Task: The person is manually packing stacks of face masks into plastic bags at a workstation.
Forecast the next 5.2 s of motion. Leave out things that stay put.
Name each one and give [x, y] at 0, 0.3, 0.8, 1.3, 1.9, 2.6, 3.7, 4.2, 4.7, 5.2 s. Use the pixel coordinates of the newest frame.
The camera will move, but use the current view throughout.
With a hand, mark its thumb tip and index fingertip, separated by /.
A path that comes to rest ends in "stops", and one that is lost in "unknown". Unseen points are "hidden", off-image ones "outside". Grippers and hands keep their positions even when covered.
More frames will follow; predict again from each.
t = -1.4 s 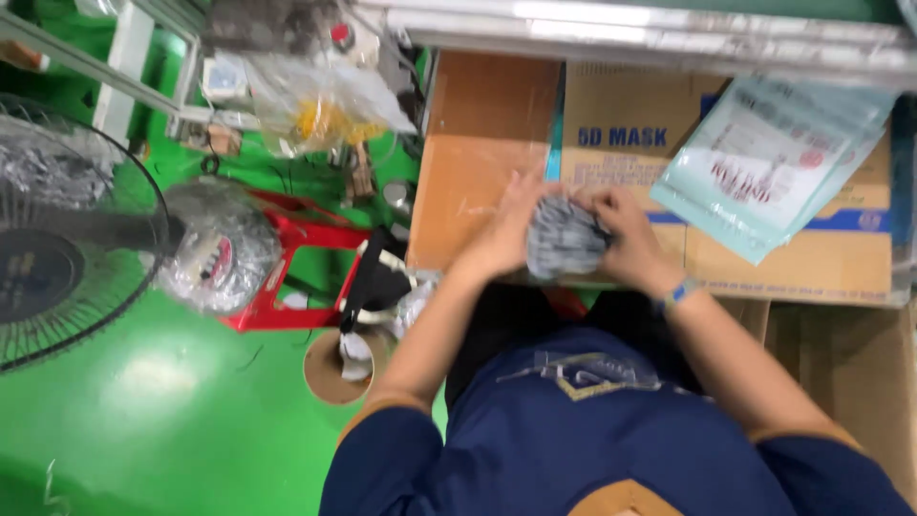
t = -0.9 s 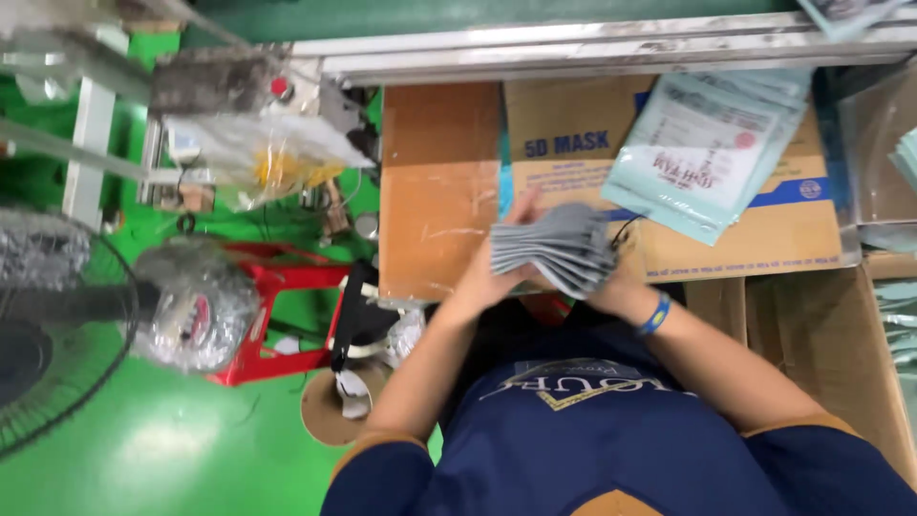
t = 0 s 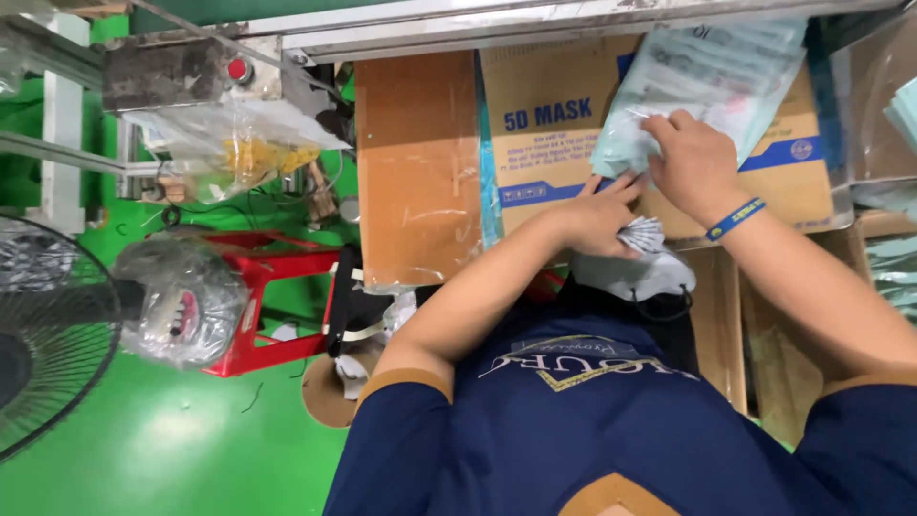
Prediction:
stack of grey face masks: [636, 267] [625, 226] [597, 158] [608, 281] [609, 294] [658, 297] outside outside outside hidden
light teal plastic mask bag: [676, 115] [677, 123] [638, 151] [599, 277] [607, 288] [664, 290] outside outside outside hidden
stack of grey face masks: hidden hidden hidden hidden hidden outside outside outside outside [548, 195]
left hand: [634, 265]/[640, 236] [582, 228]/[600, 212] [567, 183]/[569, 167] [602, 284]/[607, 258] [574, 274]/[566, 260] [629, 283]/[601, 271] outside outside outside [524, 222]/[512, 138]
right hand: [656, 158]/[654, 137] [663, 157]/[641, 153] [569, 213]/[571, 160] [601, 264]/[589, 207] [631, 265]/[618, 259] [734, 270]/[729, 253] [857, 159]/[835, 152] [727, 124]/[716, 126] [505, 134]/outside [556, 218]/[561, 196]

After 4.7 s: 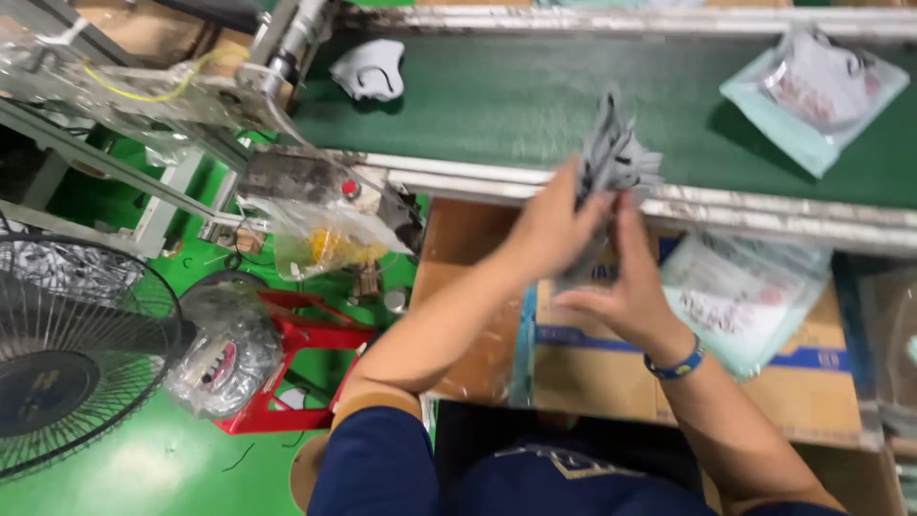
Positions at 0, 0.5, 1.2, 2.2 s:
stack of grey face masks: [609, 175] [594, 339] [560, 353] [557, 321]
left hand: [602, 186]/[584, 150] [571, 364]/[574, 289] [543, 355]/[542, 308] [547, 327]/[552, 297]
right hand: [571, 289]/[628, 197] [599, 365]/[607, 344] [576, 362]/[574, 338] [685, 356]/[694, 346]

